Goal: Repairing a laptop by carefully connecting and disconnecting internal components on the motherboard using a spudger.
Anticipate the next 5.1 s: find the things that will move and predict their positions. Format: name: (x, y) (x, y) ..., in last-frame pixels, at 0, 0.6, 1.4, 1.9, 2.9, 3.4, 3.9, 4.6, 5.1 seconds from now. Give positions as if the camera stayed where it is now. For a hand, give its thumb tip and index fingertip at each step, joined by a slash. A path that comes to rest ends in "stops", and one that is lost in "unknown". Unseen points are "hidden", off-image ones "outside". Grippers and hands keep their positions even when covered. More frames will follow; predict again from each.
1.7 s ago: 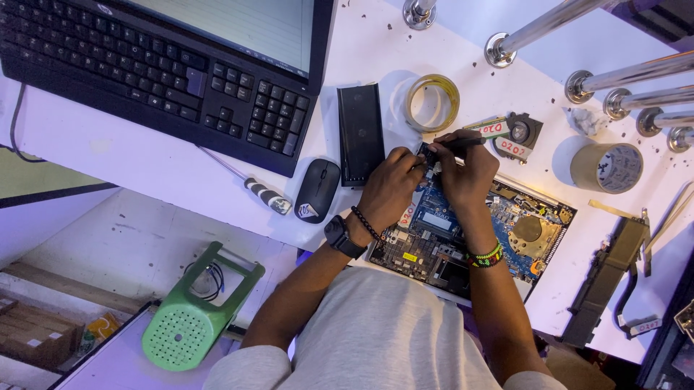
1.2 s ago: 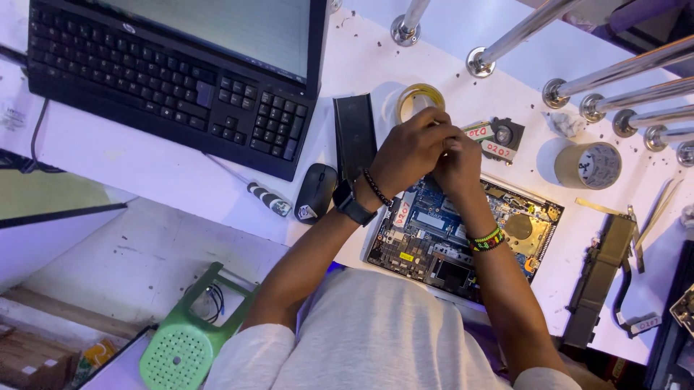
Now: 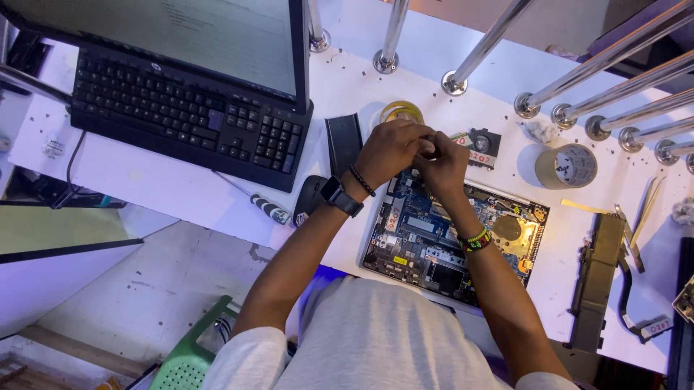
black pen-shaped screwdriver (spudger): hidden (437, 140) (526, 200) (545, 285) (579, 236) (560, 241) (544, 245) (531, 236) (525, 230)
left hand: (424, 135)/(436, 127) (437, 151)/(444, 131) (393, 234)/(396, 223) (376, 233)/(383, 224) (391, 228)/(385, 220) (389, 227)/(387, 226) (390, 227)/(388, 225) (390, 219)/(386, 223) (386, 229)/(392, 220)
right hand: (417, 151)/(426, 151) (413, 153)/(419, 158) (514, 198)/(503, 194) (538, 283)/(526, 281) (571, 236)/(558, 235) (553, 240)/(542, 239) (538, 243)/(526, 244) (525, 233)/(513, 234) (520, 228)/(509, 227)

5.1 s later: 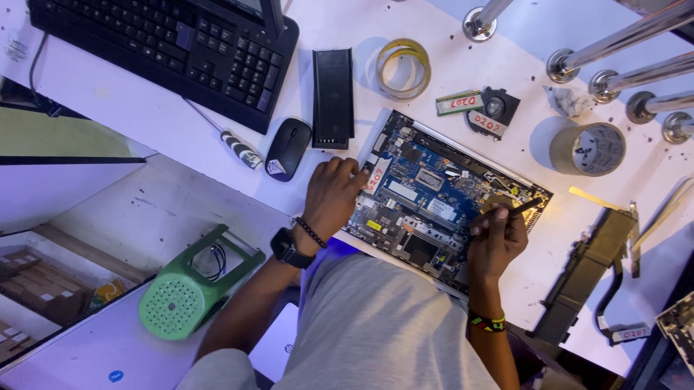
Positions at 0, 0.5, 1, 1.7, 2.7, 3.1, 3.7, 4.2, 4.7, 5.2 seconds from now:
black pen-shaped screwdriver (spudger): (510, 213) (576, 262) (557, 254) (556, 256) (573, 264) (635, 295) (635, 328) (648, 346) (644, 358) outside
left hand: (358, 188)/(365, 178) (369, 187)/(369, 187) (590, 175)/(582, 173) (570, 158)/(567, 161) (654, 173)/(664, 167) (582, 266)/(588, 255) (529, 283)/(534, 269) (570, 285)/(577, 280) (576, 284)/(566, 282) (597, 328)/(596, 324)
right hand: (505, 210)/(494, 207) (567, 258)/(553, 250) (555, 253)/(541, 242) (555, 254)/(541, 244) (575, 262)/(557, 250) (642, 309)/(596, 276) (627, 341)/(609, 314) (636, 345)/(625, 326) (640, 365)/(629, 339) outside

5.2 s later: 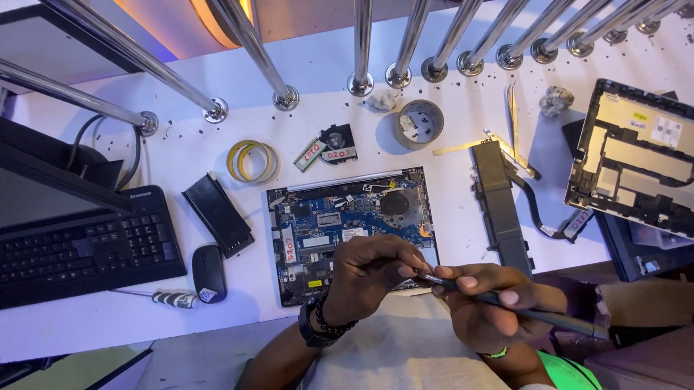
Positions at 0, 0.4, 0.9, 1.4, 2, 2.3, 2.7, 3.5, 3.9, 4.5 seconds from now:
black pen-shaped screwdriver (spudger): (510, 304) (502, 308) (497, 224) (510, 168) (507, 168) (513, 163) (449, 196) (454, 197) stops
left hand: (411, 269)/(418, 264) (411, 274)/(417, 264) (417, 162)/(415, 155) (447, 136)/(451, 128) (468, 160)/(466, 148) (459, 147)/(463, 136) (427, 138)/(430, 139) (425, 136)/(427, 136) (421, 125)/(424, 127) (396, 111)/(400, 106)
right hand: (521, 324)/(501, 298) (486, 303)/(463, 285) (504, 228)/(486, 221) (500, 168)/(504, 165) (508, 171)/(506, 165) (508, 165)/(505, 161) (442, 198)/(440, 196) (437, 202)/(439, 200) stops

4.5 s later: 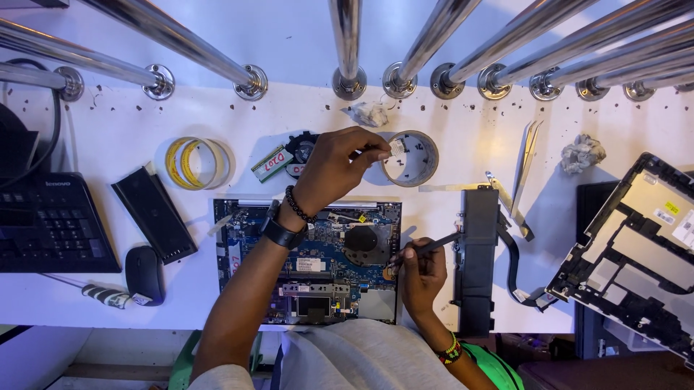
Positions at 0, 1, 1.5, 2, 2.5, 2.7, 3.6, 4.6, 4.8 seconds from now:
black pen-shaped screwdriver (spudger): (428, 248) (428, 247) (426, 247) (366, 301) (217, 335) (213, 352) (268, 310) (234, 289) (229, 283)
left hand: (382, 150)/(387, 146) (353, 162)/(356, 166) (368, 187)/(364, 184) (292, 306)/(298, 297) (180, 332)/(187, 325) (151, 353)/(165, 340) (194, 316)/(195, 316) (206, 309)/(201, 297) (208, 309)/(201, 295)
right hand: (410, 248)/(415, 243) (411, 248)/(415, 244) (415, 248)/(419, 241) (344, 307)/(366, 290) (199, 336)/(213, 330) (193, 353)/(213, 343) (241, 311)/(260, 304) (218, 294)/(234, 275) (214, 284)/(229, 272)

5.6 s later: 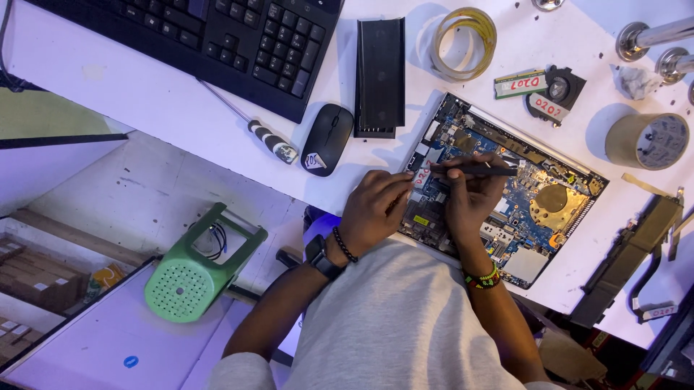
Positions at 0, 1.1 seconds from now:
right hand: (454, 167)/(478, 158) (439, 166)/(460, 145)

